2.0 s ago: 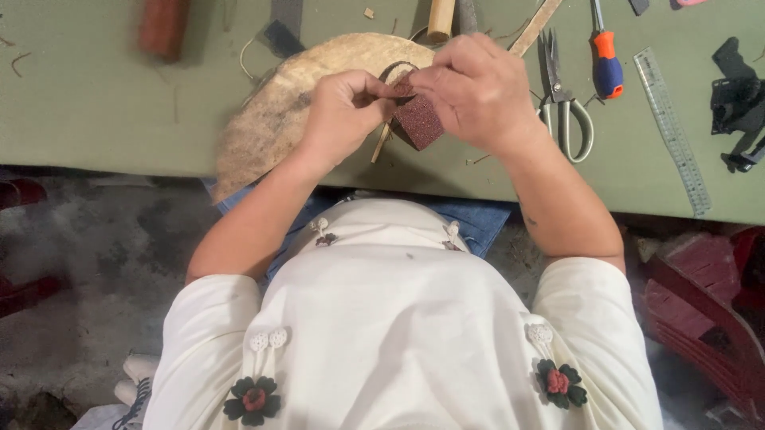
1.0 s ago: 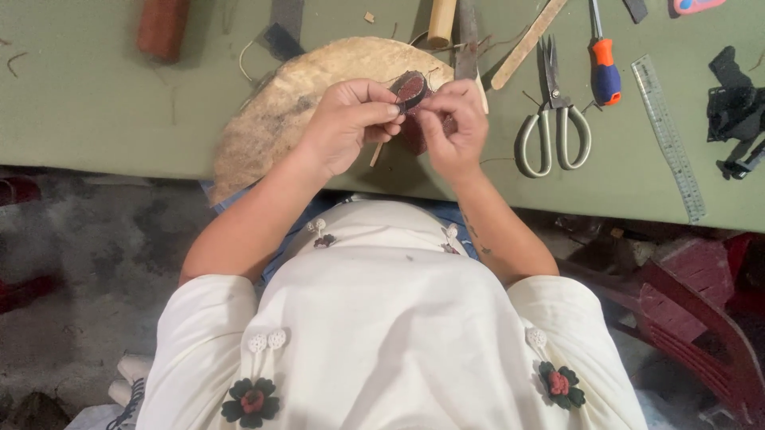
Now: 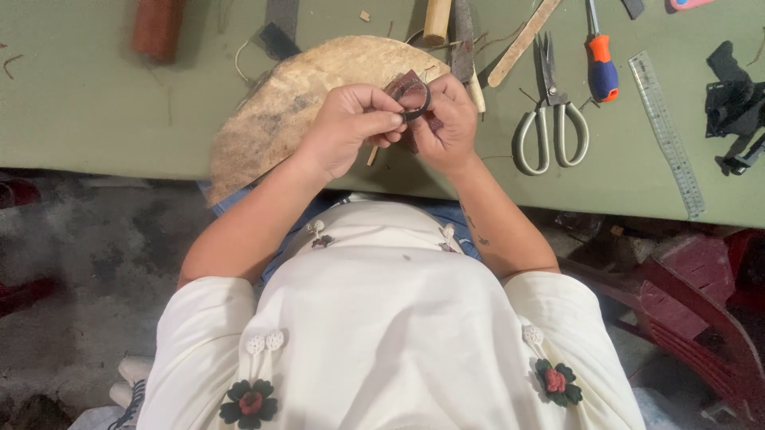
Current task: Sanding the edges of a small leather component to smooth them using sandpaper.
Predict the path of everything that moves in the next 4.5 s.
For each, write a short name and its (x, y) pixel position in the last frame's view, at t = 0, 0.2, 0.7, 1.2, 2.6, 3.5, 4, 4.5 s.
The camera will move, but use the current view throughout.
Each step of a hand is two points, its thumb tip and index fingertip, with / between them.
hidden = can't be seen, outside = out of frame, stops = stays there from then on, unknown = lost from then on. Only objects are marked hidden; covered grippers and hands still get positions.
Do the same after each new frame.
black leather loop with thread: (414, 103) (414, 104) (403, 85) (400, 82) (408, 97) (411, 111) stops
left hand: (401, 120)/(400, 118) (403, 123)/(402, 120) (395, 107)/(394, 105) (392, 104)/(391, 102) (396, 107)/(396, 107) (400, 119)/(400, 121) (400, 119)/(403, 126) (397, 111)/(397, 115)
right hand: (414, 104)/(406, 99) (415, 102)/(412, 94) (396, 116)/(401, 118) (402, 128)/(406, 135) (429, 100)/(426, 104) (414, 71)/(419, 72) (415, 74)/(413, 78) (409, 80)/(405, 85)

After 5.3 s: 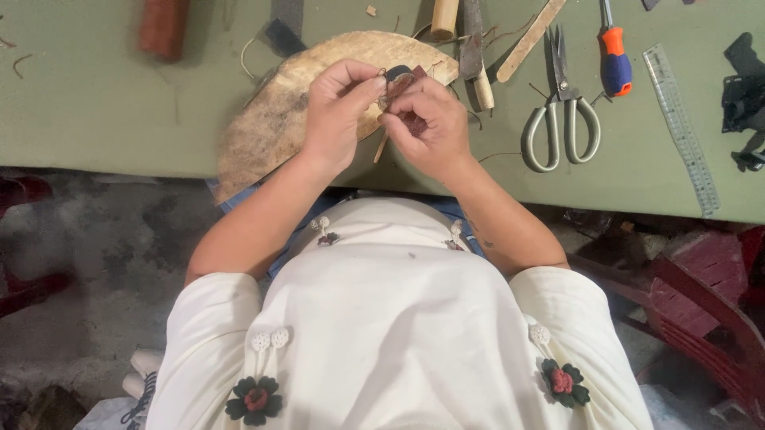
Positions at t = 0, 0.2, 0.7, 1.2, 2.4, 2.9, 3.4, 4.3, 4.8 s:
black leather loop with thread: (398, 78) (401, 79) (405, 82) (408, 83) (415, 95) (417, 96) (418, 109) (408, 117) (423, 133)
left hand: (383, 83)/(380, 79) (385, 83)/(382, 81) (386, 84)/(385, 83) (389, 88)/(388, 86) (393, 104)/(403, 110) (401, 102)/(401, 104) (398, 116)/(403, 114) (394, 121)/(399, 123) (407, 128)/(404, 124)
right hand: (386, 114)/(392, 116) (387, 120)/(395, 123) (419, 98)/(420, 103) (413, 106)/(405, 103) (409, 118)/(415, 101) (440, 100)/(439, 103) (461, 68)/(459, 71) (418, 103)/(421, 107) (432, 46)/(429, 38)

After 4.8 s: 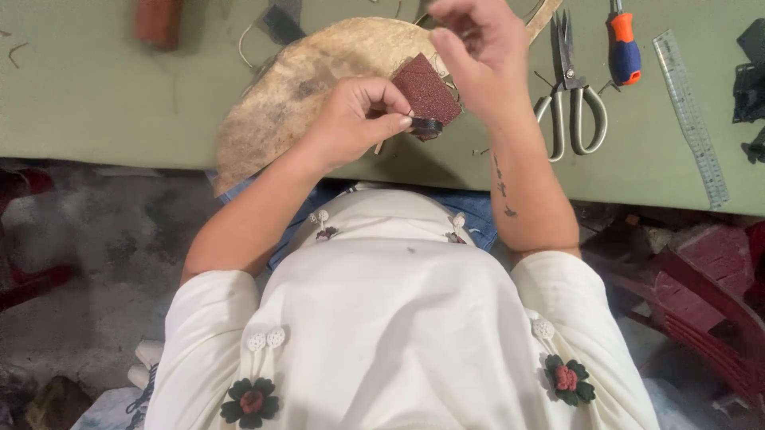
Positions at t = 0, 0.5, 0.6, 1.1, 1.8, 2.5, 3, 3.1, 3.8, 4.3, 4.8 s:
black leather loop with thread: (426, 125) (424, 109) (420, 97) (428, 92) (413, 82) (415, 80) (421, 82) (422, 82) (419, 76) (417, 75) (412, 75)
left hand: (409, 120)/(407, 116) (408, 106)/(404, 104) (401, 98)/(398, 96) (407, 101)/(404, 97) (395, 85)/(391, 81) (397, 86)/(394, 81) (407, 93)/(404, 89) (408, 92)/(404, 91) (401, 90)/(398, 88) (397, 90)/(393, 88) (391, 85)/(385, 83)
right hand: (436, 35)/(433, 26) (443, 110)/(447, 111) (425, 122)/(426, 113) (414, 114)/(425, 72) (420, 103)/(440, 73) (420, 103)/(423, 93) (415, 104)/(405, 87) (412, 105)/(403, 85) (412, 118)/(397, 103) (403, 121)/(391, 112) (408, 120)/(396, 115)

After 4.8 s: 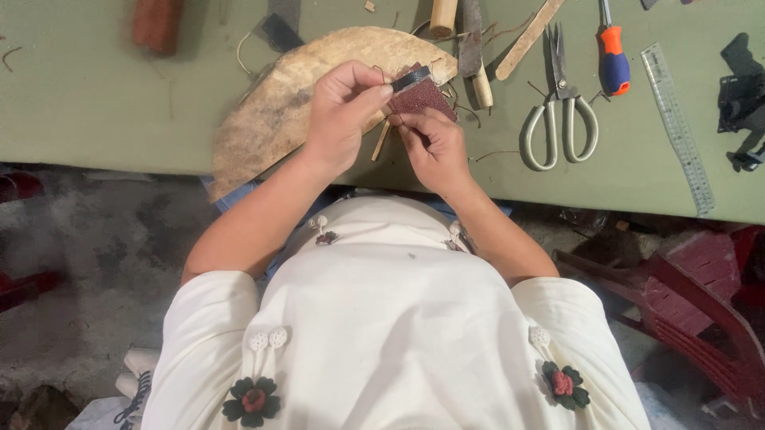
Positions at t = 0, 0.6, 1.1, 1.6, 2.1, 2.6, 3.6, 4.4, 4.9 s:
black leather loop with thread: (410, 80) (409, 78) (416, 84) (421, 85) (427, 88) (430, 90) (423, 85) (413, 86) (422, 112)
left hand: (389, 90)/(383, 88) (391, 84)/(389, 81) (399, 94)/(396, 86) (404, 98)/(402, 93) (409, 104)/(408, 101) (408, 112)/(416, 98) (404, 93)/(404, 89) (391, 83)/(391, 87) (412, 106)/(407, 110)
right hand: (405, 125)/(393, 119) (414, 158)/(405, 160) (419, 109)/(419, 103) (422, 108)/(411, 101) (418, 105)/(421, 114) (423, 101)/(426, 116) (408, 114)/(406, 118) (405, 134)/(405, 138) (453, 92)/(447, 101)

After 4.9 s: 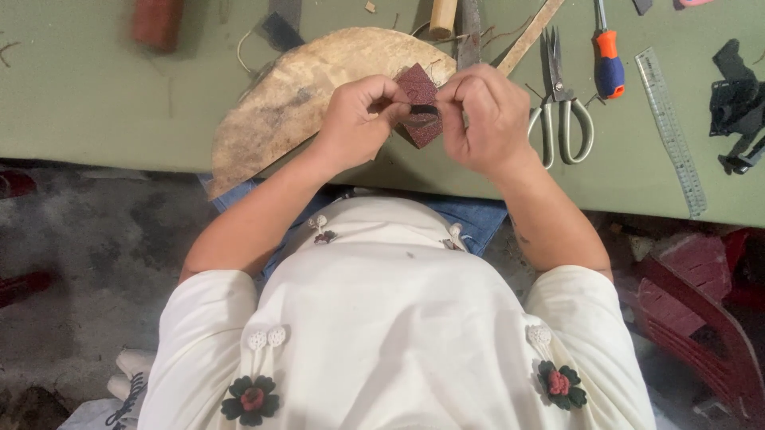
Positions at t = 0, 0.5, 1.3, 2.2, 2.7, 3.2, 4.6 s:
black leather loop with thread: (422, 112) (424, 116) (408, 93) (405, 83) (405, 81) (407, 90) (412, 112)
left hand: (413, 106)/(407, 110) (411, 111)/(408, 116) (392, 89)/(389, 93) (391, 83)/(388, 88) (388, 83)/(388, 89) (396, 90)/(396, 96) (406, 107)/(401, 110)
right hand: (453, 93)/(447, 101) (427, 76)/(429, 84) (425, 100)/(429, 101) (397, 109)/(403, 97) (398, 118)/(402, 122) (409, 111)/(408, 112) (404, 87)/(408, 96)

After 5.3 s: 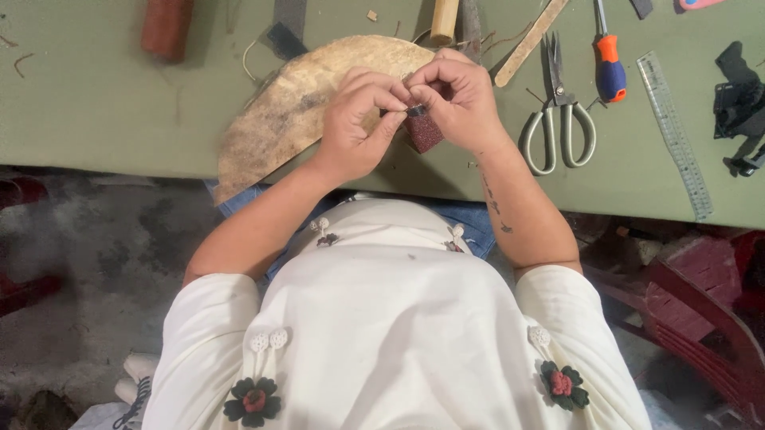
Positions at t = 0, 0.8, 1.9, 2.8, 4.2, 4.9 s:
black leather loop with thread: (416, 111) (393, 95) (400, 81) (402, 85) (421, 134) (424, 123)
left hand: (405, 110)/(399, 113) (386, 83)/(384, 87) (387, 83)/(384, 88) (389, 86)/(388, 86) (410, 119)/(407, 126) (411, 119)/(413, 123)
right hand: (409, 85)/(412, 92) (420, 89)/(422, 81) (395, 101)/(395, 110) (404, 115)/(399, 116) (416, 113)/(417, 116) (402, 98)/(412, 106)

